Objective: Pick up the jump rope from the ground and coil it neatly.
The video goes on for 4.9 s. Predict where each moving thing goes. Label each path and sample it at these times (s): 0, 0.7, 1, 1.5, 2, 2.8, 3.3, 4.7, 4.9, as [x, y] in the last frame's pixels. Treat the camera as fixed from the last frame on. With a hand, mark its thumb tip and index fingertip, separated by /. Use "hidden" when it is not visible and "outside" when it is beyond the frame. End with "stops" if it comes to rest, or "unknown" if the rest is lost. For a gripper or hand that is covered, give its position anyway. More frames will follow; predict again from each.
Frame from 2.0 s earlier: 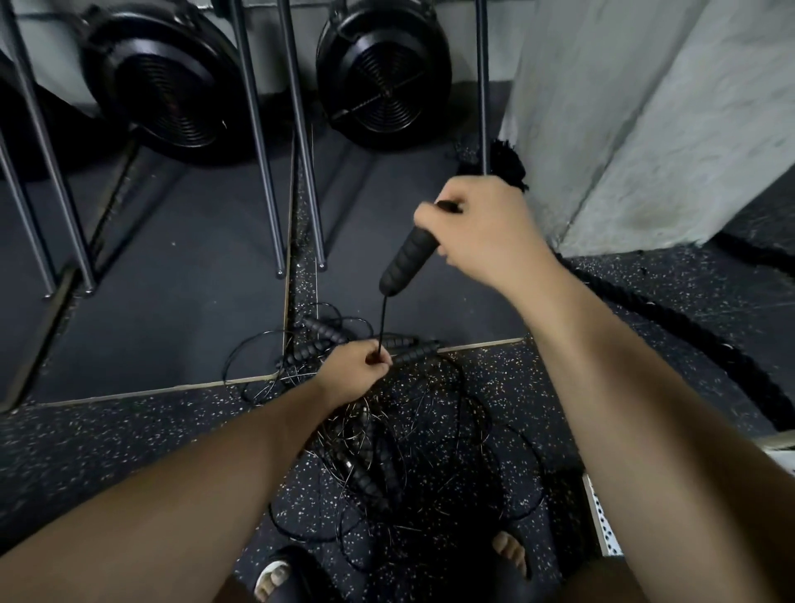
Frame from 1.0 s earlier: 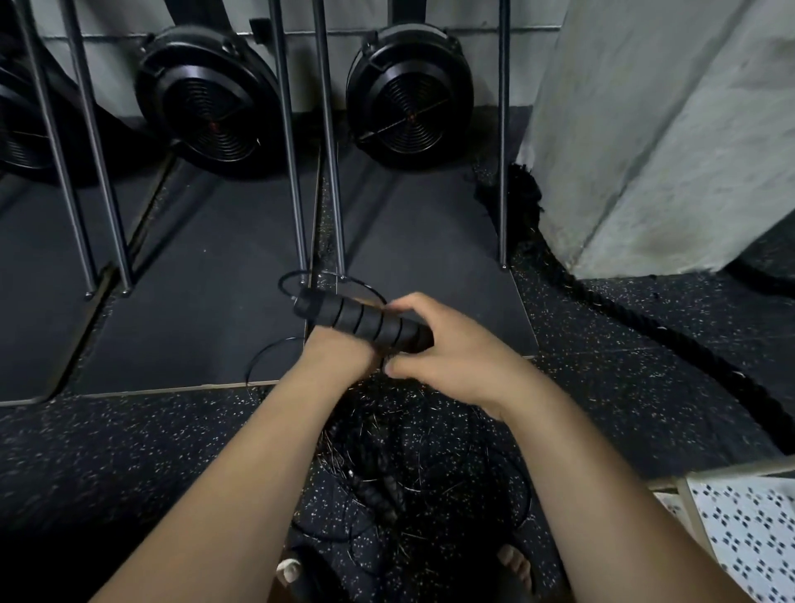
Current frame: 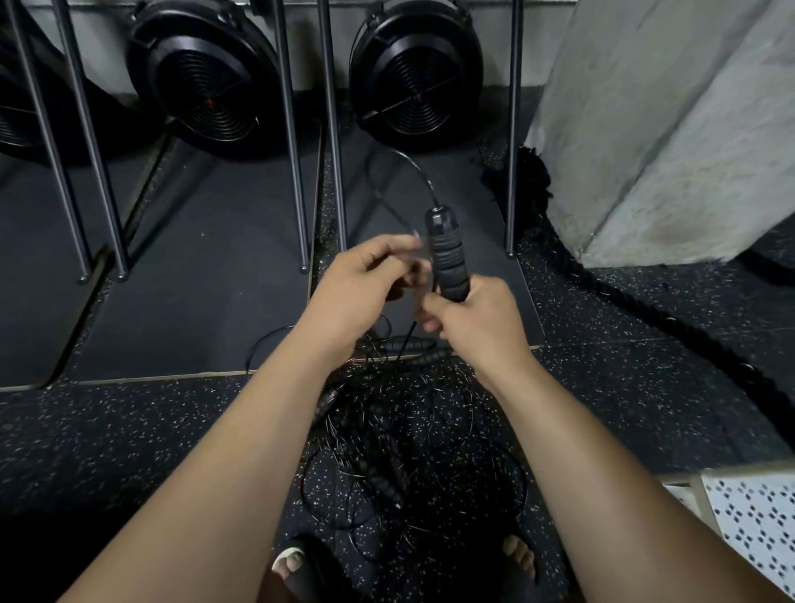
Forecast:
black jump rope with foam handles: [447, 259] [565, 203] [475, 256] [444, 261] [493, 227] [488, 234] [506, 217] [579, 210] [541, 222]
left hand: [406, 261]/[425, 252] [419, 324]/[427, 341] [417, 279]/[418, 294] [416, 256]/[424, 275] [437, 301]/[445, 302] [441, 292]/[447, 293] [463, 298]/[435, 290] [449, 330]/[450, 335] [434, 306]/[437, 310]
right hand: [425, 298]/[425, 300] [495, 223]/[491, 227] [442, 293]/[446, 286] [429, 302]/[435, 305] [447, 265]/[454, 270] [452, 268]/[457, 275] [456, 253]/[459, 263] [506, 221]/[503, 234] [477, 248]/[476, 244]

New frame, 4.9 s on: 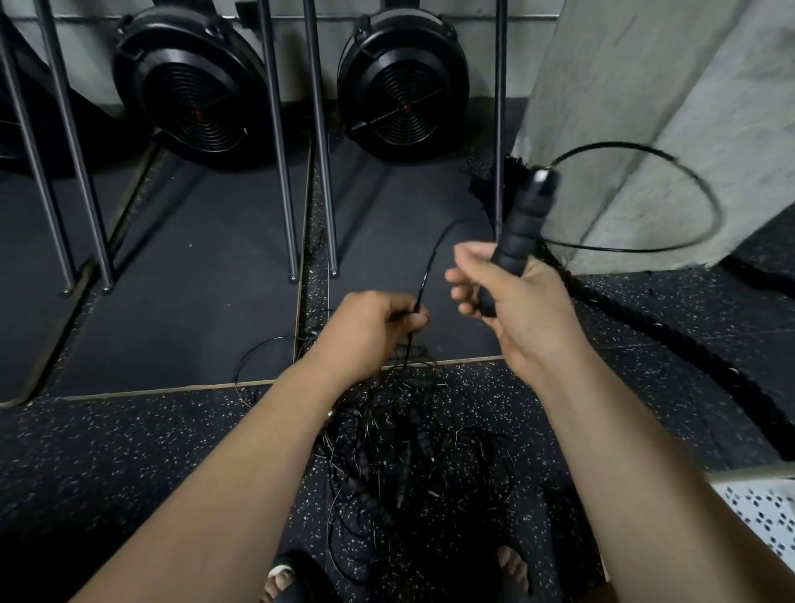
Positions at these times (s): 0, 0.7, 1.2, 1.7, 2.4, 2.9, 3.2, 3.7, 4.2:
black jump rope with foam handles: [522, 234] [433, 268] [546, 214] [440, 284] [455, 253] [537, 224] [462, 269] [418, 283] [514, 227]
left hand: [418, 318]/[422, 321] [388, 251]/[407, 260] [437, 351]/[440, 360] [413, 300]/[407, 320] [397, 279]/[418, 302] [423, 355]/[424, 368] [418, 312]/[416, 328] [385, 264]/[393, 286] [436, 360]/[445, 362]
right hand: [459, 260]/[459, 256] [414, 311]/[418, 313] [477, 242]/[478, 247] [426, 336]/[425, 323] [423, 295]/[432, 292] [475, 247]/[478, 244] [443, 318]/[440, 301] [405, 325]/[416, 325] [459, 259]/[464, 258]

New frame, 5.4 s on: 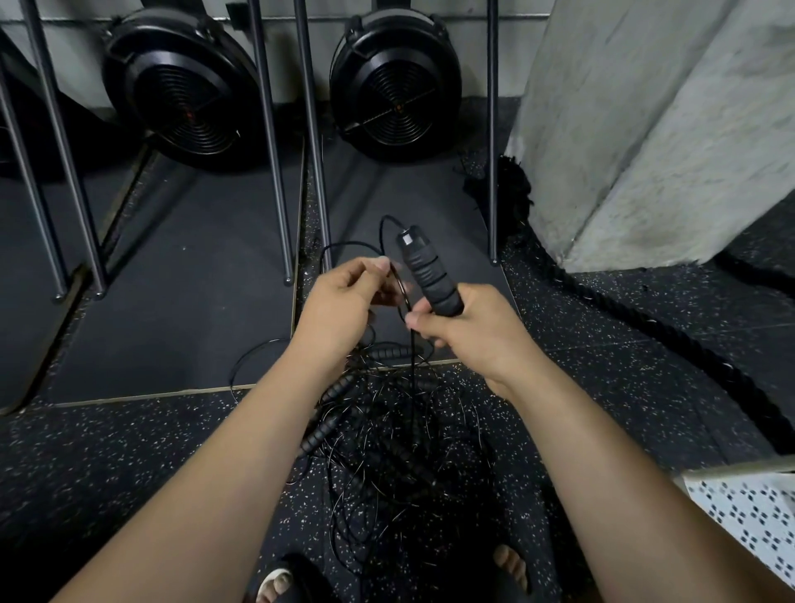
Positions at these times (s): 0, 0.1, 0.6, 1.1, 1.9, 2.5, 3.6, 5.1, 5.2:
black jump rope with foam handles: [430, 274] [445, 259] [514, 223] [440, 273] [509, 217] [431, 277] [521, 222] [524, 227] [494, 245]
left hand: [381, 268]/[399, 276] [388, 290]/[416, 293] [429, 354]/[433, 363] [401, 289]/[408, 304] [434, 354]/[440, 358] [392, 273]/[402, 282] [434, 336]/[439, 345] [441, 348]/[447, 358] [436, 337]/[438, 349]
right hand: [410, 318]/[418, 317] [419, 304]/[424, 300] [458, 255]/[456, 251] [416, 324]/[417, 309] [453, 255]/[458, 251] [416, 332]/[418, 318] [467, 254]/[471, 251] [468, 258]/[465, 246] [454, 290]/[453, 274]

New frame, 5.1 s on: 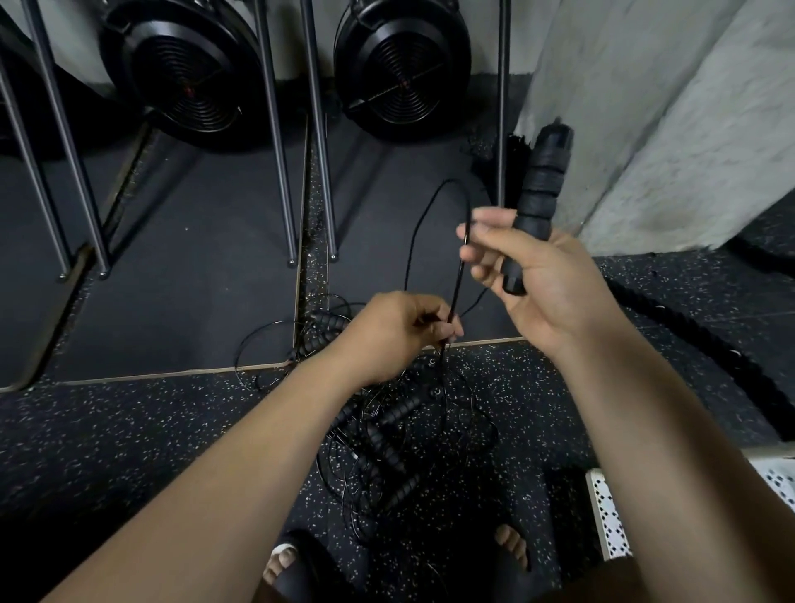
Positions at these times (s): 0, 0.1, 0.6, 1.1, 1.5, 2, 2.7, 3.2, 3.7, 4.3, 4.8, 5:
black jump rope with foam handles: [538, 201] [505, 221] [434, 259] [464, 214] [539, 183] [444, 274] [382, 290] [426, 273] [415, 269] [407, 275] [410, 278] [384, 298]
left hand: [448, 327]/[454, 337] [443, 316]/[445, 328] [385, 240]/[394, 248] [403, 287]/[432, 277] [441, 331]/[452, 346] [396, 253]/[408, 265] [347, 222]/[363, 231] [406, 247]/[411, 255] [387, 243]/[396, 241] [382, 239]/[391, 240] [335, 201]/[333, 219] [318, 194]/[359, 228]
right hand: [479, 234]/[475, 222] [463, 268]/[462, 252] [421, 310]/[423, 302] [426, 268]/[434, 258] [479, 216]/[474, 206] [425, 279]/[430, 264] [364, 309]/[368, 300] [409, 271]/[422, 269] [407, 261]/[418, 275] [398, 282]/[402, 282] [391, 344]/[398, 307] [384, 372]/[381, 330]

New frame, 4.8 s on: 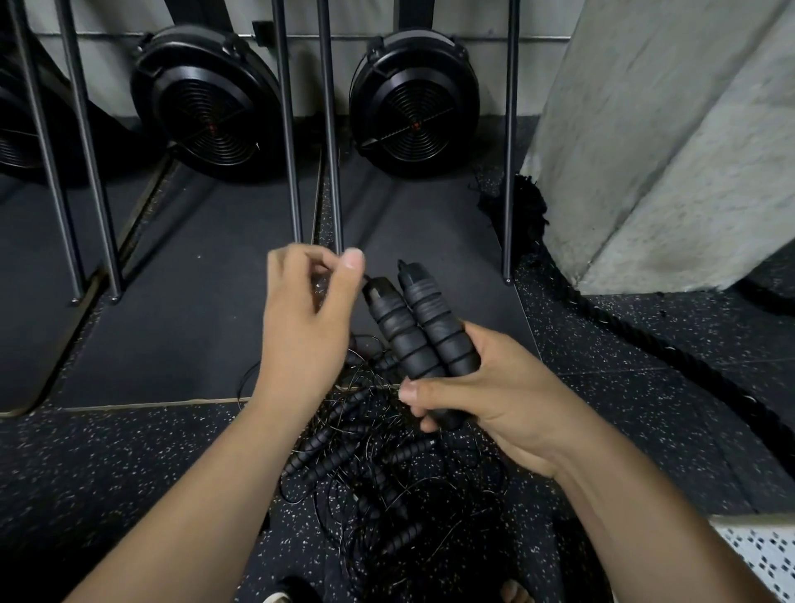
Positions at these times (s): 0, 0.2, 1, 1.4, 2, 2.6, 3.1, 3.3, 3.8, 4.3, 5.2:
black jump rope with foam handles: [422, 333] [396, 354] [477, 281] [505, 283] [427, 382] [457, 364] [438, 347] [474, 290] [441, 383] [416, 433] [457, 356]
left hand: [351, 257]/[347, 271] [334, 248]/[372, 280] [429, 315]/[438, 374] [446, 323]/[415, 379] [416, 324]/[396, 365] [442, 341]/[400, 381] [414, 320]/[404, 347] [423, 291]/[417, 358] [424, 313]/[399, 362] [431, 312]/[406, 367] [441, 316]/[417, 366]
right hand: [402, 403]/[409, 361] [395, 434]/[392, 388] [450, 340]/[447, 290] [483, 341]/[494, 292] [467, 476]/[423, 410] [468, 424]/[460, 377] [459, 446]/[412, 363] [457, 348]/[451, 303] [458, 444]/[444, 392] [467, 503]/[406, 433] [460, 412]/[459, 365]

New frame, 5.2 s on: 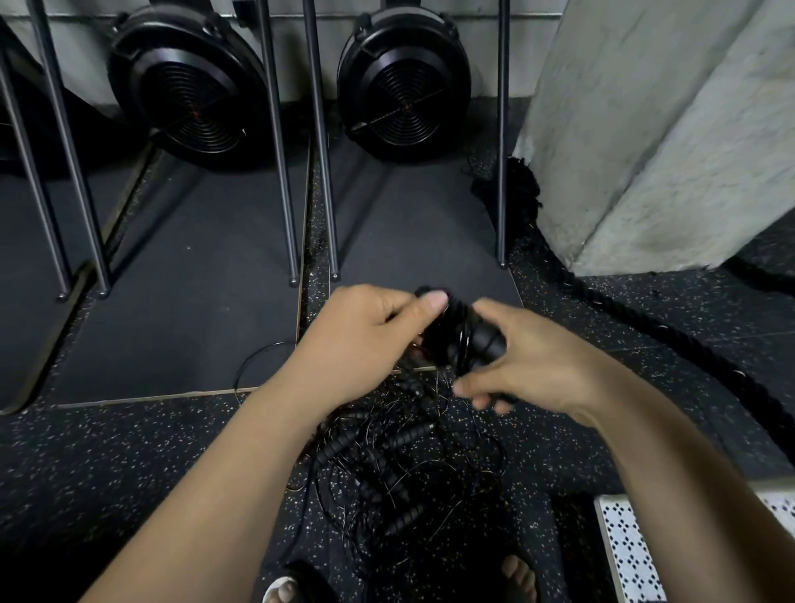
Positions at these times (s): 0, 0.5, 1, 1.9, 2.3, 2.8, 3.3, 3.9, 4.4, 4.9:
black jump rope with foam handles: [457, 336] [413, 410] [470, 275] [416, 420] [438, 289] [463, 317] [398, 450] [434, 263] [455, 312] [491, 254]
left hand: [440, 295]/[417, 347] [421, 273]/[404, 336] [444, 308]/[436, 363] [436, 365]/[413, 352] [423, 307]/[427, 345] [460, 379]/[437, 384] [444, 395]/[416, 373] [429, 296]/[434, 325] [416, 347]/[428, 365] [424, 314]/[449, 318]
right hand: [461, 392]/[459, 345] [469, 484]/[405, 390] [467, 340]/[474, 288] [476, 485]/[399, 377] [463, 378]/[437, 306] [481, 374]/[493, 325] [455, 505]/[394, 403] [458, 289]/[431, 294] [454, 377]/[442, 329] [465, 302]/[475, 256]

